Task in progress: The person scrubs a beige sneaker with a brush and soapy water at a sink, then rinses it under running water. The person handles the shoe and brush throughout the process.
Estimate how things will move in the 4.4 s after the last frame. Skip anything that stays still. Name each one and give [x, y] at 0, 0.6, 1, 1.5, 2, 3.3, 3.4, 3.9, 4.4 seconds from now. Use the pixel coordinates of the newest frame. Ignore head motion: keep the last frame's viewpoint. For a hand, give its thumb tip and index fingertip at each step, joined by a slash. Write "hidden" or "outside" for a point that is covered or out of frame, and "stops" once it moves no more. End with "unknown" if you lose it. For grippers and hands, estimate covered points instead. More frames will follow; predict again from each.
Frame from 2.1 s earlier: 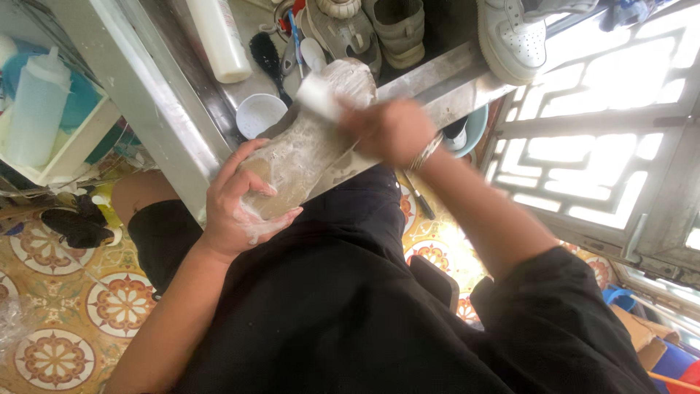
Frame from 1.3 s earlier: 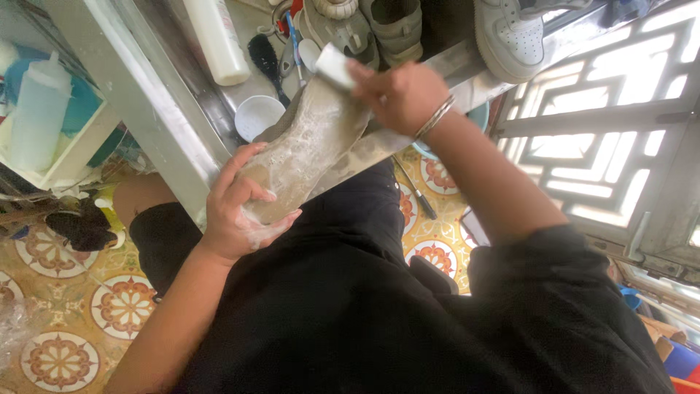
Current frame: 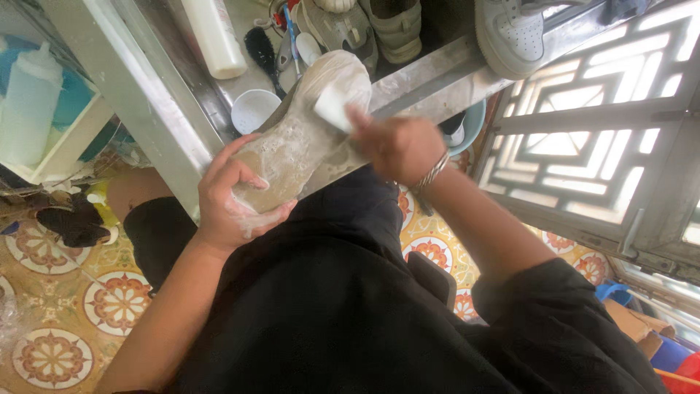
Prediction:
beige knit sneaker: [301, 131] [298, 132] [300, 129] [297, 138] [304, 134] [301, 132] [307, 126] [218, 94] [100, 81]
white scrub brush: [338, 112] [329, 119] [293, 131] [312, 99] [343, 61] [329, 73] [360, 41] [362, 23] hidden
left hand: [291, 198]/[256, 181] [298, 194]/[260, 177] [296, 197]/[259, 181] [297, 200]/[266, 187] [300, 202]/[268, 190] [299, 198]/[266, 187] [298, 197]/[265, 185] [238, 168]/[210, 156] [172, 147]/[95, 107]
right hand: [362, 126]/[358, 103] [357, 133]/[347, 104] [335, 134]/[317, 105] [342, 120]/[326, 92] [351, 102]/[337, 78] [344, 93]/[336, 72] [351, 85]/[346, 69] [373, 55]/[376, 40] [262, 129]/[273, 112]

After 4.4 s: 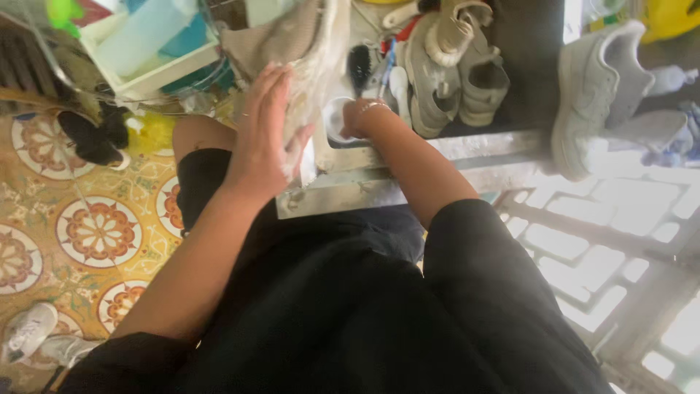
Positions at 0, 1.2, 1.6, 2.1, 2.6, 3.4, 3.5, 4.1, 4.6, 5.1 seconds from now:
beige knit sneaker: [297, 55] [374, 118] [365, 114] [370, 120] [370, 117] [382, 129] [382, 127] [388, 138] [386, 135] [381, 124]
white scrub brush: hidden [374, 157] [396, 139] [357, 170] [385, 145] [429, 123] [405, 137] [409, 144] [429, 130] [395, 146]
left hand: [312, 126]/[289, 75] [362, 185]/[352, 145] [357, 182]/[366, 136] [356, 182]/[366, 134] [359, 180]/[372, 129] [362, 188]/[387, 136] [363, 189]/[388, 137] [359, 190]/[392, 151] [358, 189]/[389, 146] [360, 185]/[378, 132]
right hand: [344, 132]/[357, 121] [380, 174]/[379, 147] [383, 163]/[381, 137] [379, 169]/[376, 147] [380, 165]/[384, 150] [417, 149]/[420, 126] [415, 155]/[415, 130] [414, 164]/[416, 137] [412, 161]/[417, 135] [395, 164]/[400, 135]

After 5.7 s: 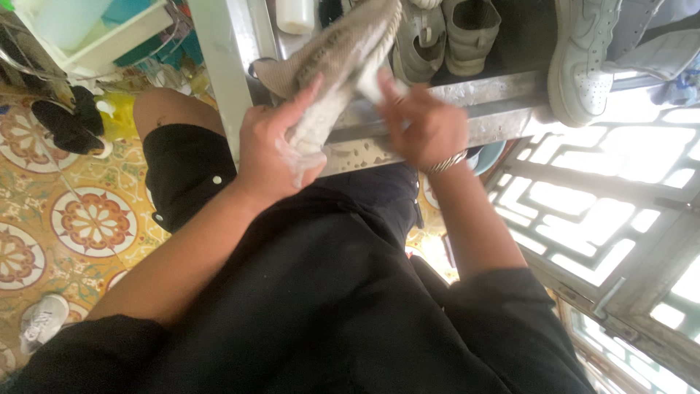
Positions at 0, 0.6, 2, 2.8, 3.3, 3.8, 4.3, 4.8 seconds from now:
beige knit sneaker: [326, 71] [325, 67] [327, 61] [299, 131] [296, 139] [284, 137] [294, 132] [305, 114]
white scrub brush: [373, 83] [353, 98] [331, 119] [355, 120] [375, 87] [335, 123] [381, 65] [334, 128]
left hand: [319, 150]/[321, 78] [320, 148]/[318, 70] [317, 145]/[315, 61] [281, 219]/[309, 156] [266, 225]/[296, 166] [261, 226]/[284, 164] [263, 220]/[290, 164] [288, 204]/[306, 138]
right hand: [359, 112]/[363, 74] [349, 133]/[343, 99] [345, 138]/[339, 105] [372, 129]/[372, 99] [368, 122]/[368, 90] [362, 123]/[360, 99] [371, 104]/[373, 74] [358, 134]/[356, 101]

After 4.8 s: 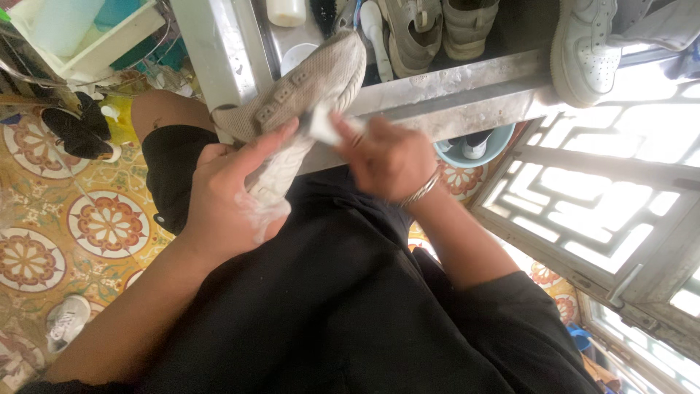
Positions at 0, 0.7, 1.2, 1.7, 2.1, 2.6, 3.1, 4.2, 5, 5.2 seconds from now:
beige knit sneaker: [290, 112] [312, 72] [316, 54] [309, 54] [313, 49] [329, 49] [321, 43] [311, 46] stops
white scrub brush: [325, 125] [340, 99] [311, 127] [325, 115] [331, 123] [334, 136] [334, 123] [327, 108] [346, 74] [317, 111]
left hand: [280, 204]/[292, 137] [302, 153]/[279, 63] [316, 148]/[297, 60] [331, 144]/[301, 52] [336, 150]/[306, 58] [343, 141]/[328, 54] [334, 134]/[319, 48] [328, 133]/[298, 34] [315, 139]/[283, 35] [317, 138]/[277, 34]
right hand: [350, 129]/[346, 96] [338, 133]/[330, 98] [334, 129]/[331, 97] [339, 125]/[334, 95] [347, 140]/[342, 106] [358, 146]/[351, 114] [352, 135]/[348, 104] [340, 129]/[331, 92] [342, 116]/[333, 83] [335, 117]/[325, 84]

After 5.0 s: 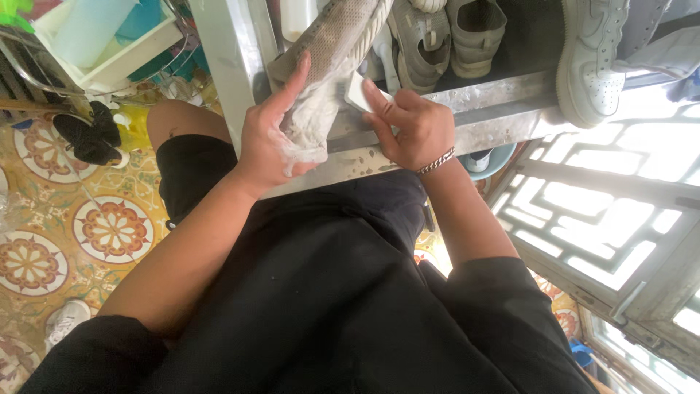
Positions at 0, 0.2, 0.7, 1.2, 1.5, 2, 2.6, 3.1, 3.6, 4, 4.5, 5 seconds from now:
beige knit sneaker: [326, 63] [326, 66] [327, 60] [264, 58] [253, 55] [239, 56] [269, 59] [302, 64] [314, 60] [315, 56] [325, 60] [320, 54]
white scrub brush: [362, 93] [333, 127] [320, 123] [328, 83] [337, 76] [356, 62] [330, 56] [381, 122] [407, 116] [379, 137] [403, 131] [436, 117]
left hand: [330, 154]/[306, 57] [332, 154]/[300, 56] [327, 149]/[303, 55] [279, 145]/[227, 50] [264, 158]/[189, 65] [286, 179]/[239, 110] [297, 173]/[270, 141] [351, 151]/[327, 113] [372, 149]/[345, 108] [376, 149]/[345, 102] [385, 139]/[363, 85] [387, 134]/[365, 72]
right hand: [356, 132]/[349, 101] [350, 133]/[341, 102] [346, 115]/[333, 86] [344, 93]/[345, 78] [321, 99]/[338, 85] [361, 80]/[366, 67] [340, 77]/[351, 65] [382, 150]/[384, 109] [400, 139]/[399, 108] [397, 146]/[399, 117] [415, 146]/[422, 114] [428, 139]/[438, 106]

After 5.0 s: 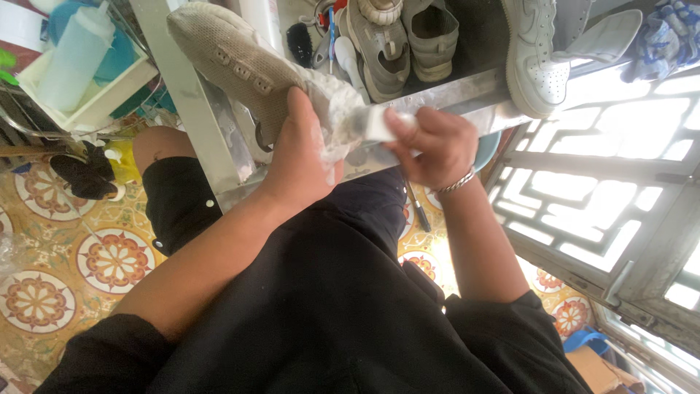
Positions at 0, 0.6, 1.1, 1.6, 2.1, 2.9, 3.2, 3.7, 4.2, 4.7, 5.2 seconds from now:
beige knit sneaker: [262, 79] [269, 80] [286, 81] [291, 68] [287, 53] [197, 44] [194, 60] [265, 143] [281, 152] [281, 144] [284, 144]
white scrub brush: [378, 124] [363, 136] [392, 119] [406, 95] [360, 67] [313, 43] [326, 55] [352, 78] [358, 110] [347, 115] [347, 115]
left hand: [340, 144]/[307, 90] [342, 144]/[304, 89] [346, 136]/[307, 74] [341, 114]/[295, 51] [311, 91]/[274, 44] [233, 78]/[198, 48] [202, 63]/[181, 30] [289, 115]/[285, 97] [321, 122]/[315, 119] stops
right hand: [376, 144]/[376, 114] [378, 146]/[381, 116] [386, 137]/[390, 102] [386, 114]/[394, 82] [363, 102]/[381, 59] [317, 74]/[317, 60] [292, 107]/[297, 98] [363, 100]/[362, 73] [371, 133]/[368, 107] [361, 129]/[362, 106] [357, 134]/[359, 112]

